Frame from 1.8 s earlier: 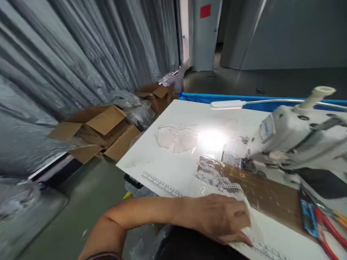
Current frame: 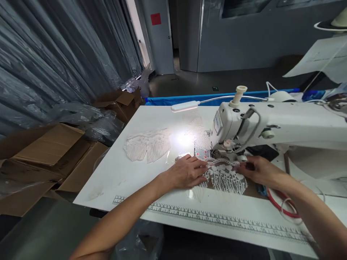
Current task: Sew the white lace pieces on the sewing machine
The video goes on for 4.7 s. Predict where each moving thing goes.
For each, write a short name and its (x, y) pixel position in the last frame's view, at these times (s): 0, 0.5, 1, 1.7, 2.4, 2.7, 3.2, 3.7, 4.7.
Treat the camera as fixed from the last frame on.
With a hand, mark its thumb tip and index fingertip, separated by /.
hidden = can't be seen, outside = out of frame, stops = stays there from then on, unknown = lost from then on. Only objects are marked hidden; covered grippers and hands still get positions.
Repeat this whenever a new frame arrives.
white lace piece: (221, 176) (206, 175) (196, 173) (203, 172) (200, 171) (200, 171) (200, 172) (196, 171) (197, 169)
left hand: (208, 180)/(209, 172) (200, 160)/(197, 164) (200, 221)/(195, 201) (203, 197)/(202, 192) (205, 197)/(204, 193) (205, 195)/(204, 194) (206, 194)/(203, 193) (198, 192)/(199, 189) (198, 189)/(202, 190)
right hand: (232, 169)/(243, 175) (211, 164)/(214, 170) (214, 182)/(204, 175) (225, 170)/(216, 168) (216, 168)/(205, 162) (218, 167)/(207, 160) (219, 167)/(208, 160) (212, 172)/(202, 164) (218, 175)/(206, 168)

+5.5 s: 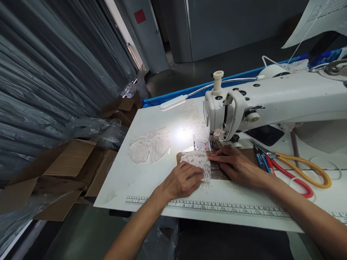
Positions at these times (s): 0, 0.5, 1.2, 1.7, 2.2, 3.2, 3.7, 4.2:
white lace piece: (197, 161) (197, 161) (198, 160) (197, 161) (201, 169) (208, 166) (208, 163) (207, 163)
left hand: (201, 181)/(205, 179) (201, 181)/(206, 179) (201, 181)/(206, 179) (205, 188)/(204, 175) (201, 168)/(202, 159) (214, 161)/(210, 151) (212, 159)/(212, 151) (210, 159)/(213, 151)
right hand: (220, 165)/(206, 160) (220, 166)/(207, 163) (221, 171)/(206, 164) (222, 176)/(207, 168) (221, 177)/(207, 170) (224, 168)/(211, 160) stops

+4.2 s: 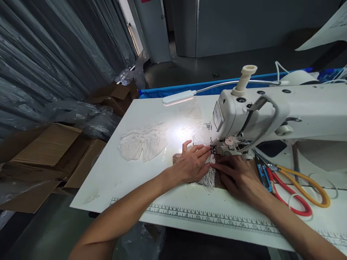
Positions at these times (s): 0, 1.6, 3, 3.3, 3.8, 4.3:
white lace piece: (206, 168) (208, 159) (207, 157) (206, 154) (206, 151) (206, 151)
left hand: (210, 165)/(213, 156) (212, 158)/(211, 152) (210, 170)/(208, 170) (213, 177)/(211, 168) (212, 169)/(211, 169) (212, 173)/(210, 172)
right hand: (222, 175)/(211, 166) (222, 167)/(212, 156) (248, 259)/(235, 237) (217, 173)/(215, 171) (222, 177)/(212, 171) (228, 168)/(214, 160)

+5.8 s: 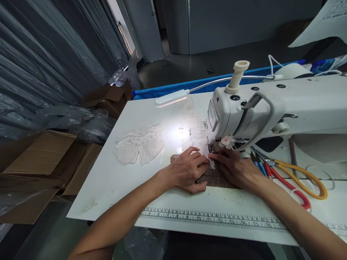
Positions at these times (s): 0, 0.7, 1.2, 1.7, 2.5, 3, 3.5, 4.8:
white lace piece: (200, 144) (198, 142) (197, 139) (197, 138) (196, 140) (194, 133) stops
white lace piece: (139, 144) (139, 144) (139, 144) (139, 144) (139, 144) (139, 144) (141, 148) (212, 213)
left hand: (207, 182)/(208, 170) (207, 174)/(211, 160) (209, 172)/(209, 155) (209, 171)/(210, 152) (213, 172)/(205, 144) (212, 174)/(211, 144) (161, 145)/(154, 146) (216, 201)/(203, 165)
right hand: (221, 164)/(210, 156) (223, 166)/(211, 158) (225, 165)/(214, 155) (229, 156)/(221, 151) (225, 163)/(218, 156) (225, 168)/(218, 156) (224, 168)/(218, 157) (221, 232)/(209, 217)

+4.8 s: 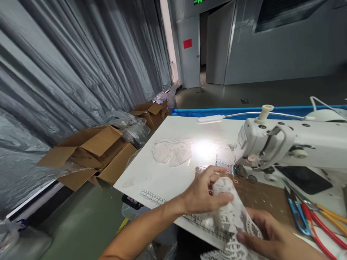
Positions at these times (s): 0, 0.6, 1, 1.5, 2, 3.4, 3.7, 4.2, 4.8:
white lace piece: (232, 219) (242, 194) (231, 191) (222, 190) (220, 186) (221, 186) (221, 185) (220, 184) (225, 186)
left hand: (237, 203)/(228, 175) (228, 189)/(231, 185) (233, 191)/(231, 171) (222, 179)/(218, 167) (221, 178)/(215, 165) (223, 179)/(217, 166) (218, 171)/(215, 164) (214, 169)/(214, 162) (232, 187)/(231, 176)
right hand: (239, 238)/(227, 228) (254, 184)/(259, 188) (237, 183)/(234, 180) (244, 193)/(233, 182) (242, 193)/(231, 182) (246, 200)/(232, 189) stops

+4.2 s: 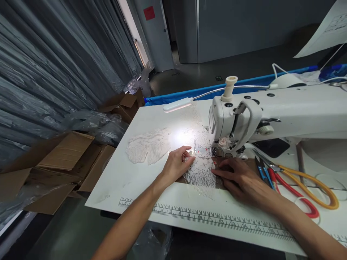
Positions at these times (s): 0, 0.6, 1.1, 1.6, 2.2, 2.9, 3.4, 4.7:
white lace piece: (201, 170) (205, 171) (207, 168) (207, 169) (208, 167) (208, 159) (208, 157) (207, 154)
left hand: (193, 157)/(192, 150) (211, 171)/(210, 159) (213, 167)/(213, 157) (213, 168)/(212, 157) (212, 168)/(213, 164) (213, 161)/(212, 154) (209, 170)/(209, 166) (213, 173)/(212, 174)
right hand: (224, 180)/(211, 173) (225, 179)/(211, 172) (225, 176)/(211, 166) (224, 176)/(212, 168) (226, 176)/(212, 165) (221, 167)/(214, 159) (245, 174)/(233, 162) (227, 190)/(214, 181)

